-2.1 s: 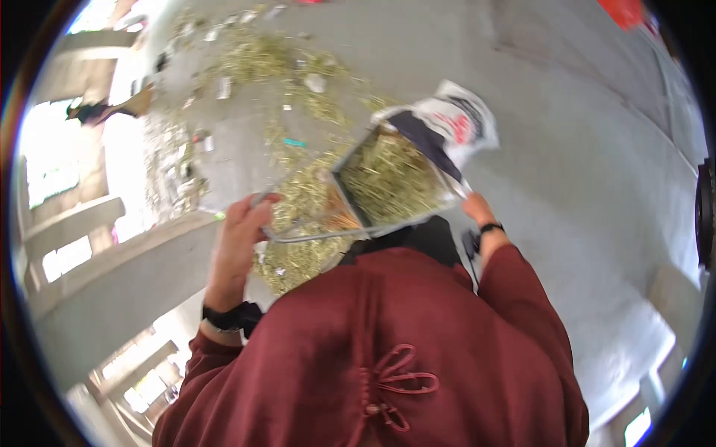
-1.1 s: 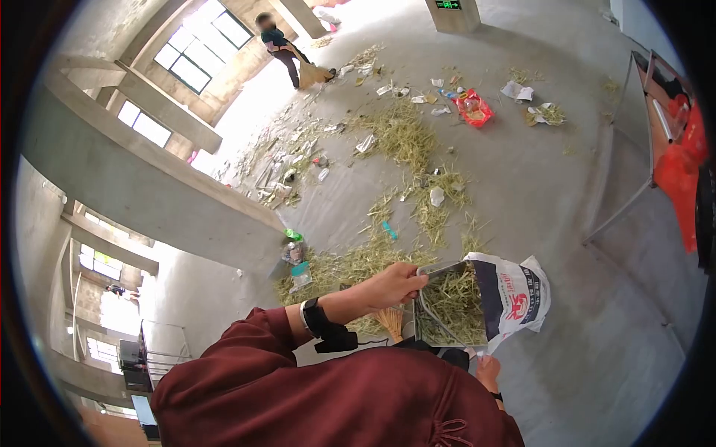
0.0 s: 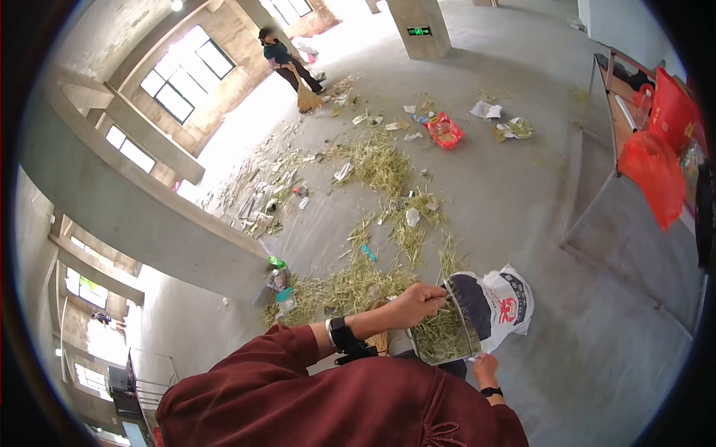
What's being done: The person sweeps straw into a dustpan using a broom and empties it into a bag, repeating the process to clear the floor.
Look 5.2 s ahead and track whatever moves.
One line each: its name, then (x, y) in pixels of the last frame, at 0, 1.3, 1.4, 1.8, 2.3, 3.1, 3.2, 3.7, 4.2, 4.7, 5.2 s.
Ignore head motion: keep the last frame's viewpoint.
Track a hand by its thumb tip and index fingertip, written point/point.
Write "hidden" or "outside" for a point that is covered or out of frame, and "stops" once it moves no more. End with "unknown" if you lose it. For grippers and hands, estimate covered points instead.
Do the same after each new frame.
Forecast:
metal dustpan with long handle: (441, 329) (453, 319) (453, 317) (453, 317) (475, 318) (520, 311) (527, 316) (518, 320) (526, 311) (536, 311) (534, 319)
white printed woven sack: (494, 306) (498, 300) (498, 299) (498, 299) (507, 302) (525, 304) (525, 305) (523, 308) (527, 304) (530, 303) (524, 307)
left hand: (444, 300)/(447, 302) (462, 303)/(468, 302) (461, 303)/(466, 303) (455, 306)/(455, 308) (452, 290)/(454, 294) (521, 286)/(517, 292) (526, 293)/(523, 300) (515, 279)/(513, 286) (507, 300)/(505, 307) (521, 300)/(511, 315) (539, 288)/(539, 291)
right hand: (478, 357)/(480, 359) (476, 338)/(479, 335) (475, 335)/(479, 335) (479, 337)/(481, 341) (490, 330)/(492, 323) (506, 329)/(511, 321) (509, 330)/(513, 325) (504, 333)/(503, 335) (503, 336)/(507, 325) (512, 327)/(513, 323) (504, 330)/(503, 329)

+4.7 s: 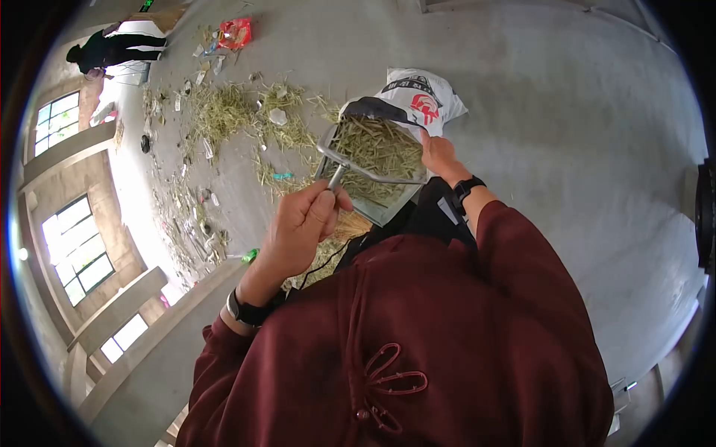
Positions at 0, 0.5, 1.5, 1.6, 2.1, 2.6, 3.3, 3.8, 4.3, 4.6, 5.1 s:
metal dustpan with long handle: (373, 165) (381, 177) (378, 186) (374, 181) (384, 182) (384, 172) (375, 175) (371, 163) (357, 165) (341, 171) (322, 227)
white printed woven sack: (418, 103) (419, 110) (417, 112) (418, 112) (418, 112) (419, 111) (414, 110) (410, 111) (408, 106) (410, 105) (378, 125)
left hand: (325, 184)/(337, 207) (339, 140)/(355, 133) (336, 151)/(357, 138) (336, 135)/(353, 125) (338, 149)/(358, 140) (335, 141)/(352, 132) (310, 153)/(328, 142) (293, 170)/(317, 156) (270, 197)/(286, 189) (242, 283)/(252, 288) (236, 334)/(254, 343)
right hand: (422, 144)/(422, 137) (419, 151)/(419, 148) (421, 157)/(423, 155) (425, 157)/(424, 150) (427, 160)/(424, 151) (422, 153)/(425, 153) (424, 151)/(425, 151) (421, 156)/(421, 151) (422, 154)/(419, 146) (428, 145)/(421, 127) (418, 124)/(415, 105)

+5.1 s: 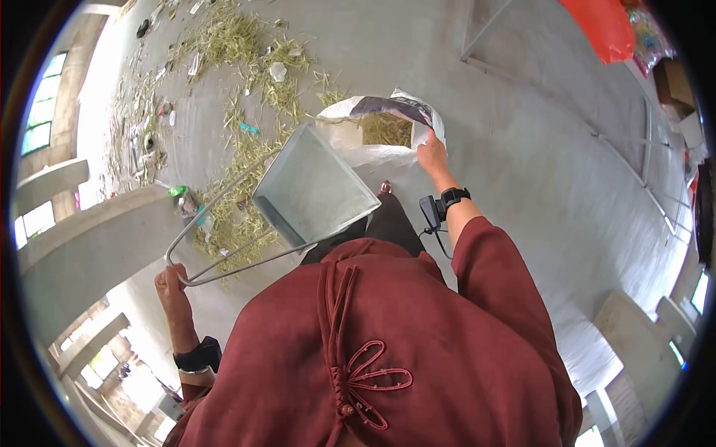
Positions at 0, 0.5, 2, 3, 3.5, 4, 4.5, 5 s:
metal dustpan with long handle: (311, 188) (278, 198) (275, 271) (283, 259) (285, 259) (297, 255) (314, 218) (333, 198)
white printed woven sack: (389, 127) (389, 103) (434, 56) stops
short straw broom: (309, 221) (309, 221) (309, 221) (300, 209) (294, 211) (449, 184) (357, 178) (449, 251)
left hand: (169, 263)/(182, 281) (192, 281)/(201, 292) (247, 329)/(250, 333) (260, 311)/(264, 312) (268, 305)/(272, 308) (266, 302)/(270, 304) (267, 275)/(269, 279) (284, 238)/(285, 243)
right hand: (424, 145)/(429, 129) (453, 85)/(455, 73) (392, 149)/(393, 134) (334, 241)/(337, 233) (333, 246)/(337, 237) (443, 219)/(450, 213) (372, 232)/(377, 217) (434, 261)/(435, 260)

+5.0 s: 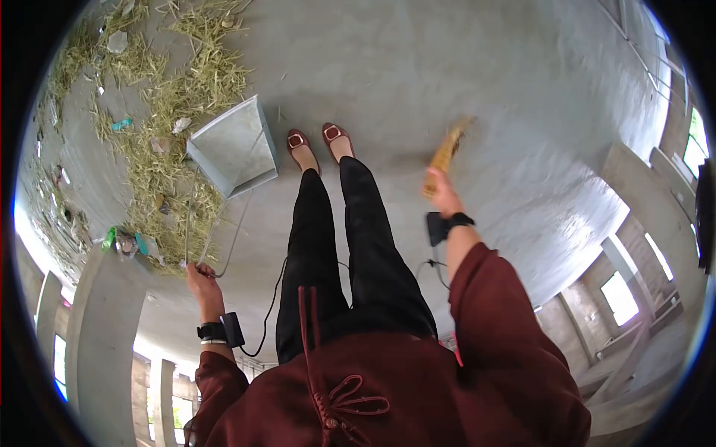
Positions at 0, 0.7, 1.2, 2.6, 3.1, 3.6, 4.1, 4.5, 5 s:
metal dustpan with long handle: (233, 149) (240, 137) (244, 123) (249, 110) stops
short straw broom: (445, 154) (496, 103) (419, 23) hidden hidden hidden hidden hidden hidden
left hand: (192, 262)/(199, 267) (197, 232)/(204, 247) (197, 210)/(206, 220) unknown
right hand: (428, 177)/(426, 172) (437, 162)/(453, 146) (415, 131)/(416, 100) outside outside unknown

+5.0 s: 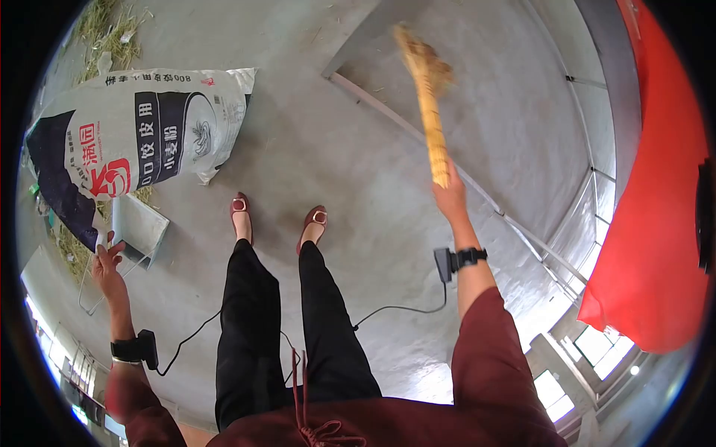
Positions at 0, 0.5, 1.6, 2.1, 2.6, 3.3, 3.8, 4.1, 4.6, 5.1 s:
white printed woven sack: (134, 140) (127, 141) (150, 140) (135, 137) (130, 143) (113, 148) (95, 166) (101, 182) (103, 174) (71, 223)
short straw broom: (426, 92) (367, 88) (499, 143) (398, 62) (388, 79) (341, 181) (208, 55) (182, 56) (195, 129) (391, 235)
left hand: (101, 246)/(111, 236) (98, 241)/(108, 232) (110, 239)/(121, 228) (111, 245)/(121, 236) (110, 247)/(120, 239) (88, 260)/(100, 251) (62, 294)/(73, 288) (82, 309)/(93, 306) (90, 293)/(100, 298) (50, 327)/(64, 330)
right hand: (433, 180)/(445, 152) (377, 150)/(372, 141) (487, 169)/(491, 163) (409, 122)/(416, 98) (396, 146)/(407, 118) (298, 217)/(321, 206) (208, 161)/(231, 115) (175, 101)/(194, 75) (186, 203)/(210, 169) (352, 287)/(378, 264)

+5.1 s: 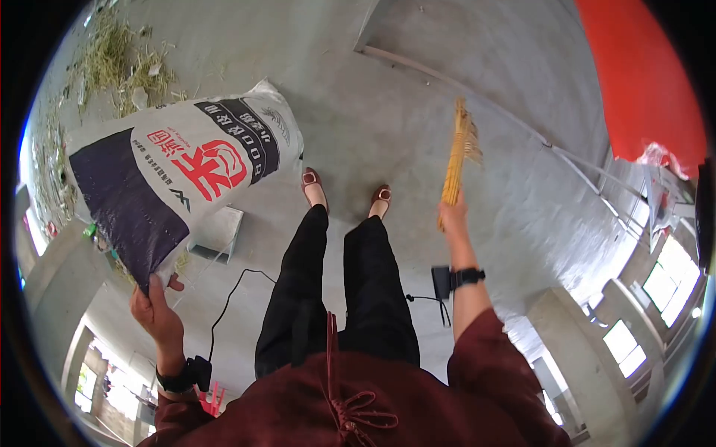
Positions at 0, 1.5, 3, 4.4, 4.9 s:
white printed woven sack: (188, 170) (399, 68) (410, 78) (411, 153) (420, 156)
short straw broom: (460, 154) (548, 198) (533, 171) (445, 187) (441, 194)
left hand: (151, 276)/(169, 279) outside outside (365, 216)/(364, 201) (382, 215)/(384, 203)
right hand: (439, 205)/(455, 183) (532, 217)/(534, 215) (511, 202)/(521, 193) (424, 264)/(440, 241) (415, 266)/(433, 244)

